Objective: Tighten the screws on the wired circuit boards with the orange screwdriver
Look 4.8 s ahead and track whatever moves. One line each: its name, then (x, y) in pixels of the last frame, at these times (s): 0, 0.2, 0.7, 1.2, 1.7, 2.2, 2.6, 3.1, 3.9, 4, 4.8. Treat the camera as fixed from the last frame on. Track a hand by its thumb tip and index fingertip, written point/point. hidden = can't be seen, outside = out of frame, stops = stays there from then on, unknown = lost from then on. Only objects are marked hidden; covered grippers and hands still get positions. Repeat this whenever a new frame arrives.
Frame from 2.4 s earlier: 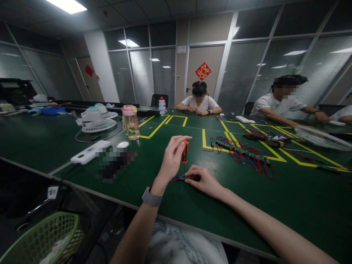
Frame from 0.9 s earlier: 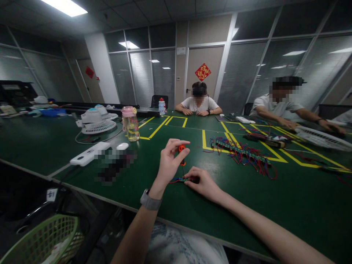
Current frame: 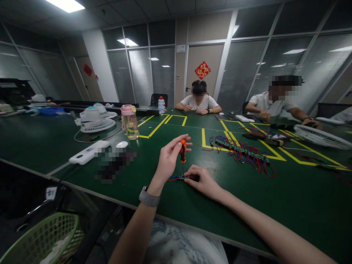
orange and black screwdriver: (183, 155) (183, 156) (182, 155) (181, 154) (180, 154) (181, 152) (181, 147) stops
small circuit board with red and blue wires: (181, 177) (181, 177) (181, 177) (180, 176) (180, 175) (179, 175) (178, 169) stops
right hand: (186, 180)/(182, 179) (186, 180)/(182, 179) (186, 181)/(182, 179) (185, 179)/(181, 177) (184, 177)/(180, 175) (183, 177)/(180, 175) (182, 171)/(179, 169) stops

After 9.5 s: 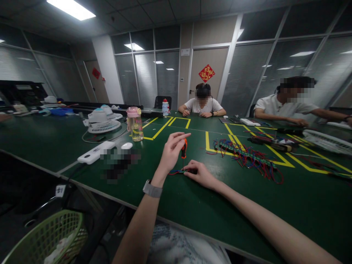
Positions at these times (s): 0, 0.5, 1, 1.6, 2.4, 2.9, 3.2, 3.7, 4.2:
left hand: (186, 141)/(190, 135) (186, 141)/(190, 133) (186, 141)/(188, 135) (186, 142)/(191, 134) (187, 141)/(191, 136) (189, 144)/(190, 138) (184, 141)/(188, 133) (184, 140)/(187, 133) (184, 141)/(184, 133)

